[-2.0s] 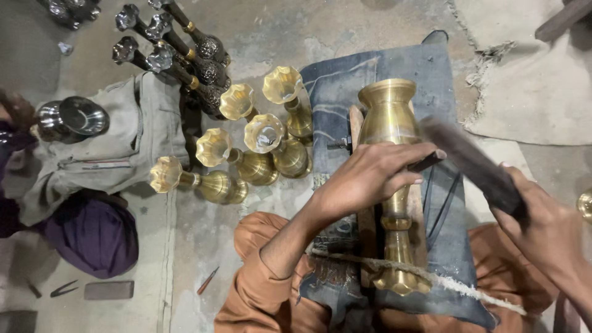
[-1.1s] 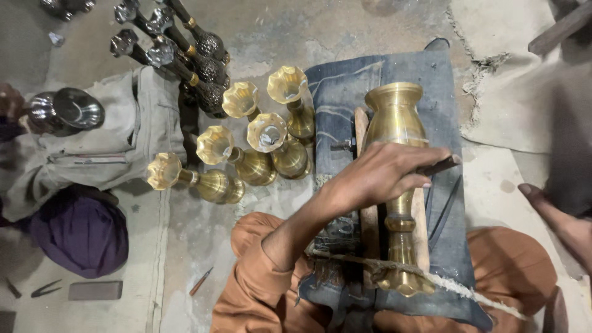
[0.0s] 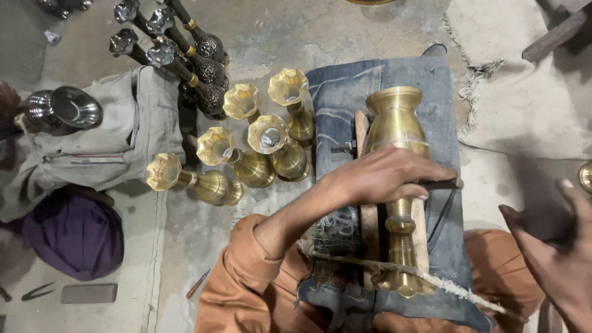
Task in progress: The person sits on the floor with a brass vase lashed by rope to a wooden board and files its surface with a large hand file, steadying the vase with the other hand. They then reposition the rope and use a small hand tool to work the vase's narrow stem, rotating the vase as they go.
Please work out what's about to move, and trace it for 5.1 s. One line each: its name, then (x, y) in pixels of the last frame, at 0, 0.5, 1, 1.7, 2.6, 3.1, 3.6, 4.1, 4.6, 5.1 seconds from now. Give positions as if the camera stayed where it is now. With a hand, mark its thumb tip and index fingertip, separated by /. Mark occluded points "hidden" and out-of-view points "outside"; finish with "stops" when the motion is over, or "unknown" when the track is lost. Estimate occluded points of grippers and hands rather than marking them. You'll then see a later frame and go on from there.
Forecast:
dark flat wooden striking stick: (544, 199) (580, 231) (485, 179) (499, 171) (520, 109) (528, 111) (531, 114) (551, 126) (590, 131) (536, 129)
small metal chisel: (441, 184) (451, 195) (443, 169) (430, 176) (400, 177) (427, 167) (428, 166) (443, 174) (513, 158) (481, 161)
left hand: (427, 200)/(450, 178) (430, 205)/(473, 190) (430, 187)/(457, 162) (416, 189)/(433, 167) (409, 192)/(406, 169) (436, 182)/(438, 152) (435, 183)/(435, 159) (467, 182)/(456, 154) (514, 180)/(523, 142) (493, 175)/(492, 149)
right hand: (515, 222)/(542, 202) (526, 232)/(551, 223) (509, 215)/(526, 180) (534, 198)/(542, 175) (551, 163)/(543, 123) (558, 158)/(555, 123) (560, 150)/(560, 116) outside outside outside

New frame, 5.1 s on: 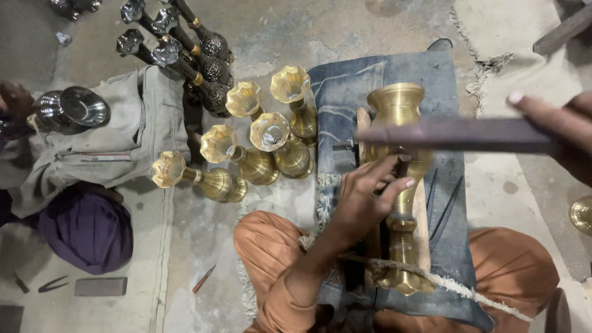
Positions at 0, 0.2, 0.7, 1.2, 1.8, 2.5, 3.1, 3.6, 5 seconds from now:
dark flat wooden striking stick: (467, 135) (454, 144) (465, 150) (508, 145) outside outside outside outside outside
small metal chisel: (401, 166) (396, 173) (393, 185) (433, 180) (502, 184) (586, 173) outside outside hidden
large brass vase: (401, 178) (401, 178) (401, 178) (401, 178) (401, 178) (401, 178) (401, 178) (401, 178) (432, 229)
left hand: (410, 179)/(410, 155) (409, 182)/(400, 155) (416, 192)/(402, 173) (454, 189)/(443, 174) (526, 192)/(513, 163) outside (585, 193)/outside (581, 197)/outside outside
right hand: (530, 136)/(520, 92) (519, 146)/(501, 108) (539, 148)/(510, 107) (581, 160)/(570, 111) outside outside outside outside outside

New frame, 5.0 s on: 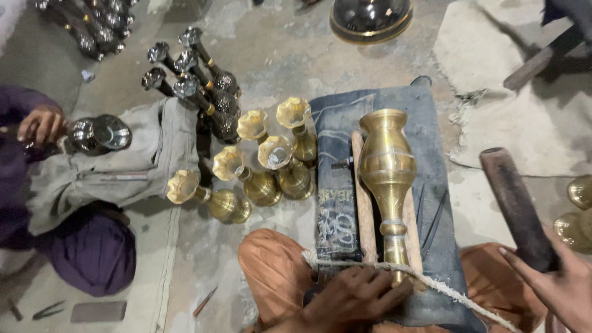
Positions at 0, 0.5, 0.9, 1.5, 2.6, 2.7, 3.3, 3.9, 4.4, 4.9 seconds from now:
dark flat wooden striking stick: (518, 210) (537, 203) (580, 146) (488, 145) (493, 103) (472, 126) (503, 93) (502, 116) (512, 101) (505, 135)
small metal chisel: hidden hidden (403, 134) (422, 134) (424, 132) (425, 132) (430, 131) (436, 136) (445, 133) (445, 138)
large brass vase: (389, 190) (411, 171) stops
left hand: (386, 299)/(406, 280) (417, 283)/(442, 263) (417, 143)/(412, 132) (434, 145)/(424, 126) (436, 140)/(425, 127) (440, 138)/(425, 126) (443, 135)/(432, 126) (447, 139)/(442, 132) (454, 138)/(443, 131) (454, 140)/(453, 142)
right hand: (506, 254)/(526, 233) (530, 252)/(554, 223) (550, 211)/(572, 189) (558, 171)/(536, 137) (559, 147)/(544, 94) (555, 139)/(541, 95) (550, 142)/(543, 96) (552, 146)/(545, 91) (564, 153)/(555, 103) (561, 156)/(538, 112)

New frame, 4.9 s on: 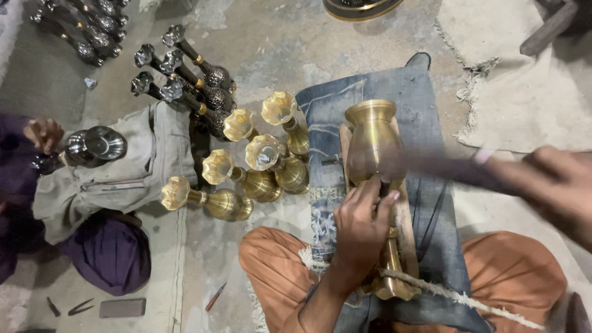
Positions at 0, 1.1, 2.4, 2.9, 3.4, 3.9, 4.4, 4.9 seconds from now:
dark flat wooden striking stick: (458, 171) (472, 162) (456, 158) (482, 154) (503, 92) (521, 110) (509, 173) (448, 175)
small metal chisel: (382, 188) (362, 186) (375, 178) (377, 176) (372, 177) (378, 182) (375, 183) (377, 188)
left hand: (389, 192)/(392, 191) (376, 186)/(380, 179) (379, 193)/(382, 170) (377, 195)/(383, 166) (374, 194)/(380, 166) (374, 199)/(381, 173) (376, 199)/(380, 169) (375, 205)/(379, 189)
right hand: (519, 195)/(488, 150) (533, 198)/(523, 147) (511, 187)/(497, 143) (509, 195)/(496, 151) (505, 192)/(494, 149) (508, 193)/(497, 150) (510, 194)/(501, 150) (512, 195)/(507, 151)

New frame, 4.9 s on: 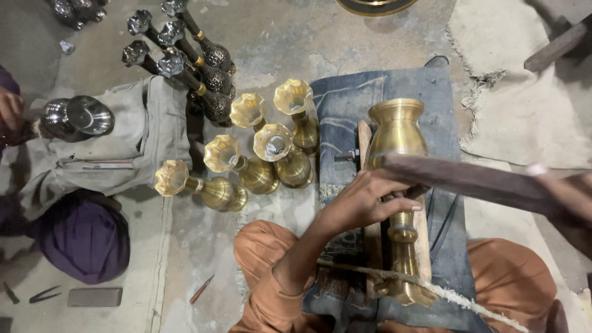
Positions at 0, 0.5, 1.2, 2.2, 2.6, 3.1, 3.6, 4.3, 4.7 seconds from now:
dark flat wooden striking stick: (476, 183) (490, 177) (507, 177) (512, 149) (533, 181) (468, 176) (478, 166) (467, 169) (498, 154)
small metal chisel: (416, 191) (412, 187) (408, 191) (419, 180) (425, 184) (416, 189) (405, 183) (412, 187) (426, 187)
left hand: (415, 210)/(416, 192) (415, 207)/(420, 180) (409, 209)/(417, 186) (425, 200)/(423, 167) (429, 202)/(431, 171) (428, 203)/(424, 184) (418, 196)/(410, 170) (427, 199)/(418, 177) (433, 204)/(429, 179)
right hand: (541, 208)/(544, 164) (537, 213)/(522, 177) (550, 212)/(537, 173) (545, 192)/(546, 152) (536, 208)/(533, 168) (540, 200)/(537, 159) (550, 194)/(525, 151) (544, 186)/(524, 148) (539, 204)/(535, 152)

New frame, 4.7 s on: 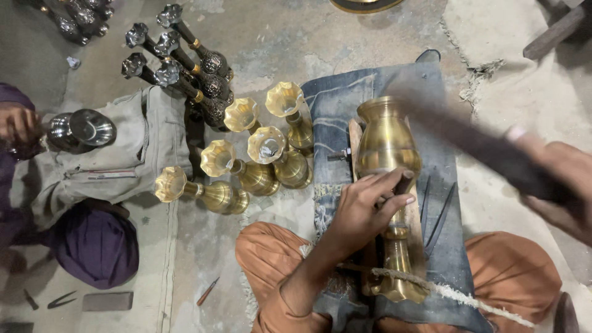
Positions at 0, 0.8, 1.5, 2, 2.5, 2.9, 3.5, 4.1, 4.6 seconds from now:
dark flat wooden striking stick: (481, 146) (500, 223) (504, 322) (508, 276) (488, 292) (491, 308) hidden hidden hidden
small metal chisel: (403, 182) (328, 258) outside (294, 303) hidden hidden hidden (427, 295) (495, 303)
large brass vase: (391, 187) (391, 187) (391, 187) (391, 187) (391, 187) (391, 187) (391, 187) (391, 187) (394, 214)
frayed white rope: (419, 281) (419, 281) (419, 281) (419, 281) (393, 284) (419, 281) (410, 231) (420, 296) (420, 296)
left hand: (410, 199)/(406, 174) (345, 270)/(340, 245) outside (303, 312)/(304, 295) (309, 304)/(314, 289) (339, 306)/(351, 292) (364, 225)/(363, 216) (424, 318)/(421, 276) outside
right hand: (524, 194)/(516, 143) (503, 269)/(520, 243) outside (514, 326)/(533, 311) (493, 310)/(497, 287) (483, 322)/(477, 296) (462, 262)/(464, 253) (455, 315)/(445, 284) (469, 312)/(461, 284)

